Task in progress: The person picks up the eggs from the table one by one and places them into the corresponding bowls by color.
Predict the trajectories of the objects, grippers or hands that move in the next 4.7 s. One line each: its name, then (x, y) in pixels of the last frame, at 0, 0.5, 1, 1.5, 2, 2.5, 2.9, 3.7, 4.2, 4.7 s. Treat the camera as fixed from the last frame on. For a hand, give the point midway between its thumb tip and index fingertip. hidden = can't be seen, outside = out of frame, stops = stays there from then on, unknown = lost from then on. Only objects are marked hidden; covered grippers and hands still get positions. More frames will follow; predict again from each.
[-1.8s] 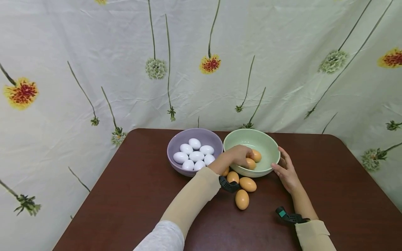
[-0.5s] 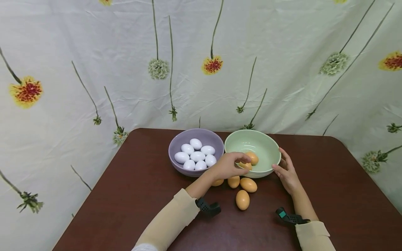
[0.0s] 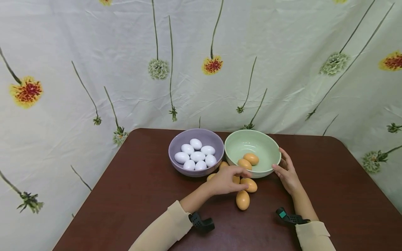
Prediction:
brown egg: (242, 200) (242, 200) (243, 200) (243, 202) (242, 203) (243, 200) (244, 190) (247, 165) (248, 157) (250, 155)
left hand: (241, 182) (240, 190) (240, 200) (241, 205) (241, 207) (241, 203) (242, 192) (245, 167) (246, 157) (246, 154)

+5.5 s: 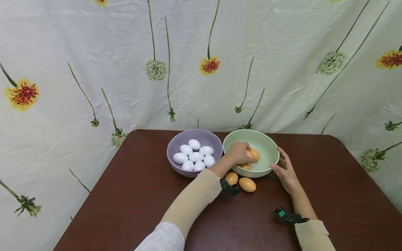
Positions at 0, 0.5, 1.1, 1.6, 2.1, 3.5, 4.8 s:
brown egg: (247, 185) (247, 185) (247, 185) (247, 185) (247, 185) (251, 188) (255, 196)
left hand: (244, 156) (243, 160) (245, 154) (246, 153) (244, 161) (249, 188) (252, 196)

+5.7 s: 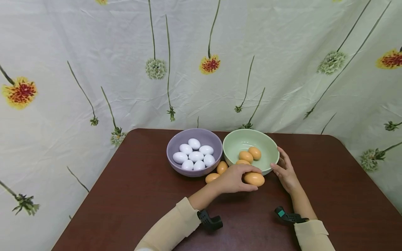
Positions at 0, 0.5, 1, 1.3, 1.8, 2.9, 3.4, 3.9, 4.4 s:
brown egg: (254, 179) (252, 165) (250, 158) (251, 157) (252, 157) (248, 161) (256, 162) stops
left hand: (251, 180) (249, 166) (247, 159) (247, 158) (247, 159) (243, 161) (246, 155) (245, 154) (243, 161)

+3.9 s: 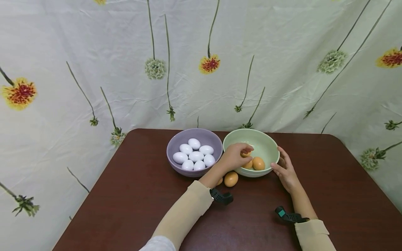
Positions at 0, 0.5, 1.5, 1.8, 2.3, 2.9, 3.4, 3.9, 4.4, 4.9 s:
brown egg: (231, 179) (231, 179) (231, 179) (231, 179) (237, 186) (239, 191) (239, 187) (242, 178) (246, 167) (249, 159)
left hand: (245, 154) (243, 161) (226, 176) (228, 176) (233, 186) (236, 191) (236, 188) (240, 179) (244, 168) (247, 160)

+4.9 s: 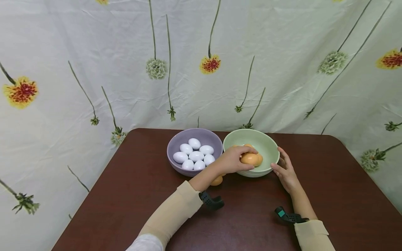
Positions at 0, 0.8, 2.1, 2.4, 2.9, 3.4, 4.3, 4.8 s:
left hand: (247, 160) (248, 162) (247, 165) (247, 164) (249, 156) (247, 156) (227, 168) (216, 177)

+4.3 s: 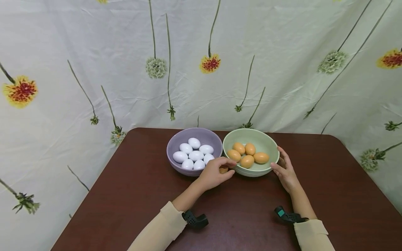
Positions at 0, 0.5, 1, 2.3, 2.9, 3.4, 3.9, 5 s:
brown egg: (217, 180) (217, 180) (215, 179) (213, 188) (212, 189) (212, 189) (214, 186) (232, 168)
left hand: (227, 168) (215, 177) (214, 180) (211, 188) (211, 188) (211, 188) (213, 186) (232, 169)

